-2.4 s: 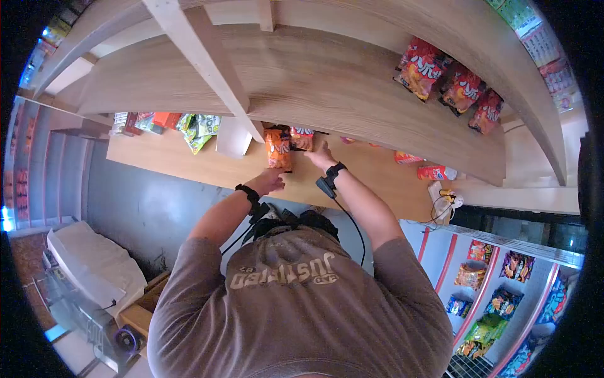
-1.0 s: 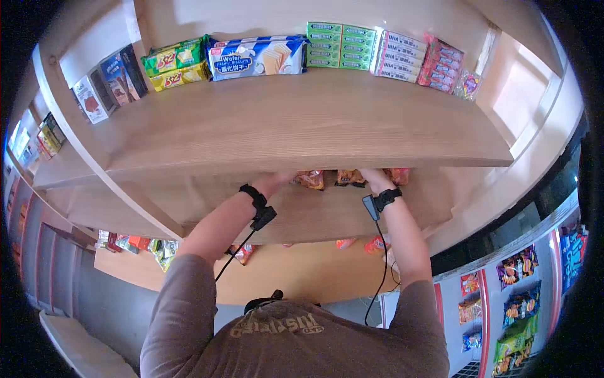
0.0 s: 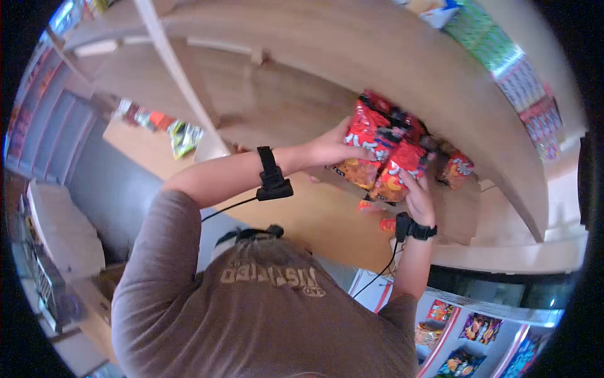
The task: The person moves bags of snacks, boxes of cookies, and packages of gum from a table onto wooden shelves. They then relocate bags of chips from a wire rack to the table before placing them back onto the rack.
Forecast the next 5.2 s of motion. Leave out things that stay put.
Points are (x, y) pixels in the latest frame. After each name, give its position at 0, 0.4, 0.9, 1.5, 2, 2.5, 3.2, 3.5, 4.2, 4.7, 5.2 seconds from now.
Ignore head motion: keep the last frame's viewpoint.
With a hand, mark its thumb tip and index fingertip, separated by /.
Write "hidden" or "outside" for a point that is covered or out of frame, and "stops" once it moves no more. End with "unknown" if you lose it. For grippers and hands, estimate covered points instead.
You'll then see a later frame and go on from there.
bunch of red snack bags: (368, 137) (300, 188) (211, 171) (214, 143) (206, 140) (206, 145) stops
red snack bag: hidden hidden hidden hidden (196, 152) (210, 193) (277, 184) (284, 187) stops
bunch of red snack bags: (400, 170) (334, 236) (272, 211) (263, 219) (262, 184) (259, 157) (259, 157) (259, 157) hidden hidden hidden
left hand: (372, 155)/(364, 123) (266, 212)/(284, 169) (198, 181)/(202, 166) (205, 149)/(205, 137) (194, 157)/(191, 148) (205, 196)/(213, 188) (217, 205)/(220, 204) (219, 208)/(221, 209) (236, 209)/(228, 207) (240, 234)/(237, 228) (279, 220)/(276, 214)
right hand: (403, 171)/(403, 158) (334, 238)/(342, 210) (260, 211)/(263, 203) (248, 219)/(251, 213) (247, 178)/(253, 173) (235, 185)/(250, 184) (262, 197)/(274, 188) (252, 208)/(258, 202) (466, 171)/(471, 172) (458, 155)/(457, 150) (449, 167)/(448, 156)

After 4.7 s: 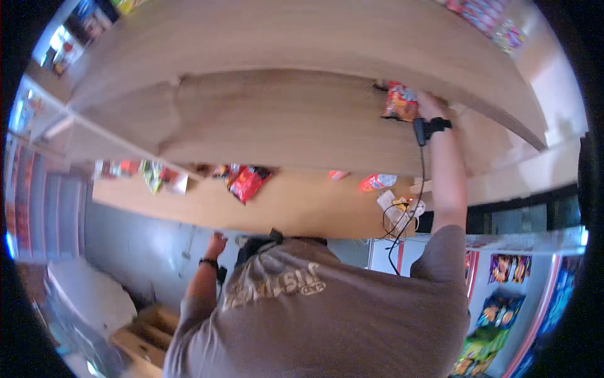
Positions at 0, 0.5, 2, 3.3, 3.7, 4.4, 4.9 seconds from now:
red and orange snack bags: (400, 101) (380, 100) (208, 189) stops
left hand: (228, 241)/(224, 236) (247, 216)/(244, 212) (207, 215)/(198, 209) (276, 174)/(274, 164) (283, 167)/(281, 160) (289, 152)/(289, 147) (281, 165)/(279, 157)
right hand: (409, 85)/(408, 81) (384, 99)/(382, 88) (239, 213)/(249, 198) (330, 168)/(342, 161) (315, 164)/(323, 157) (313, 150)/(319, 145) (342, 191)/(346, 189)

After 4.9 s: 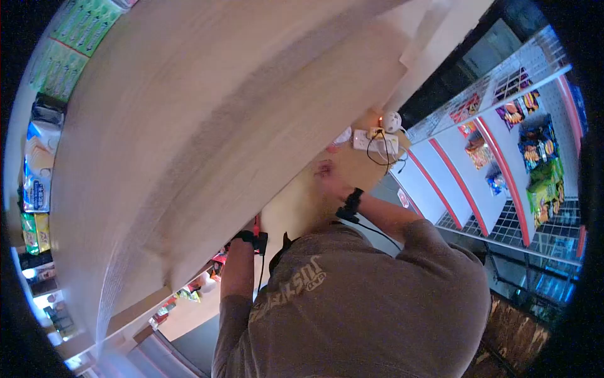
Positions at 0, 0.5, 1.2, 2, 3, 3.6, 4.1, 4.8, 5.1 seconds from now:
yellow and green cookie boxes: hidden hidden hidden (68, 333) (68, 333) (68, 333) (68, 333) (68, 332) (75, 344)
left hand: (252, 203)/(245, 198) (260, 214)/(250, 205) (270, 272)/(265, 266) (278, 313)/(277, 309) (272, 346)/(274, 344) (231, 354)/(233, 352) (201, 343)/(203, 341) (203, 345)/(205, 344) (198, 343)/(200, 341)
right hand: (317, 172)/(319, 165) (339, 143)/(337, 139) (268, 155)/(264, 144) (300, 224)/(297, 216) (221, 324)/(222, 321) (162, 358)/(161, 357) outside unknown

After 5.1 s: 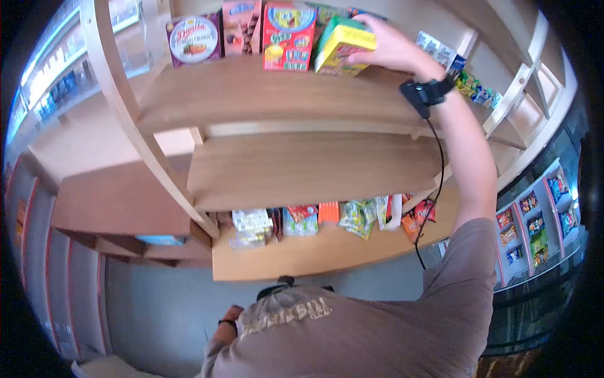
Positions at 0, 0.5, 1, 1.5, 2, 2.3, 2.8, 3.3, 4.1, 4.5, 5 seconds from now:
yellow and green cookie boxes: (344, 47) (342, 241) (340, 209) stops
red SpongeBob cookie boxes: (288, 38) (288, 38) (288, 38) (288, 38) (296, 37) (293, 40) (281, 44) (317, 189) (373, 218) (373, 206) (372, 205)
left hand: (247, 310)/(246, 309) (257, 315)/(254, 317) (267, 301)/(263, 298) (348, 204)/(359, 187) (300, 25)/outside (297, 36)/outside (275, 55)/(283, 18) (325, 223)/(336, 184) (355, 246)/(345, 242) (380, 242)/(382, 225) (367, 29)/(367, 8)
right hand: (354, 59)/(352, 25) (361, 245)/(354, 218) (345, 215)/(340, 221) (353, 220)/(346, 221) (376, 247)/(372, 252) (379, 248)/(377, 251) (380, 251)/(377, 254) (382, 246)/(375, 247) (389, 222)/(380, 220) (383, 209)/(375, 209) (381, 245)/(379, 248)

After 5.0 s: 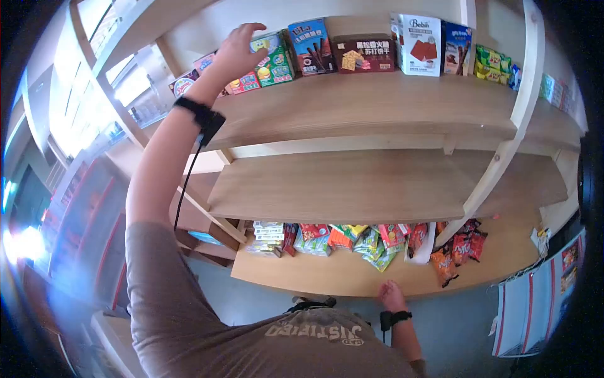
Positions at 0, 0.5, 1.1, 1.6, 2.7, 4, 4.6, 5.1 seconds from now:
green SpongeBob cookie boxes: (273, 60) (272, 62) (265, 70) (328, 271) (306, 236) (305, 242) stops
red SpongeBob cookie boxes: (242, 81) (242, 81) (242, 81) (242, 81) (242, 81) (242, 81) (237, 69) (297, 154)
left hand: (263, 49)/(261, 29) (271, 53)/(269, 28) (252, 77)/(247, 53) (317, 274)/(318, 248) (295, 234)/(299, 232) (276, 273)/(278, 273) (248, 267)/(247, 272) unknown
right hand: (389, 281)/(387, 284) (399, 301)/(395, 303) (391, 295)/(387, 298) (387, 298)/(384, 300) (390, 308)/(386, 310) (217, 125)/(223, 86) (234, 70)/(232, 41) unknown

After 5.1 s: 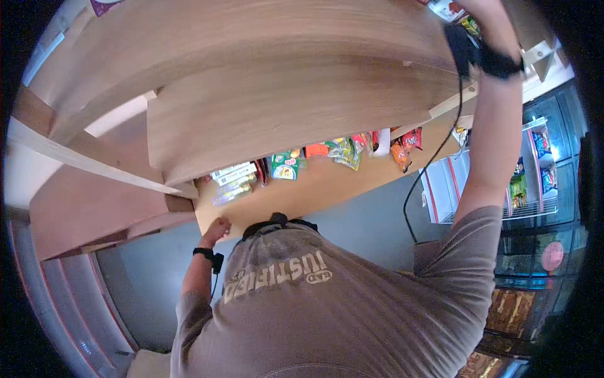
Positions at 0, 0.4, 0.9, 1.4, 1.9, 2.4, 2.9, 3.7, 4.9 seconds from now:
red SpongeBob cookie boxes: (378, 68) (409, 158) (267, 194) (240, 185) stops

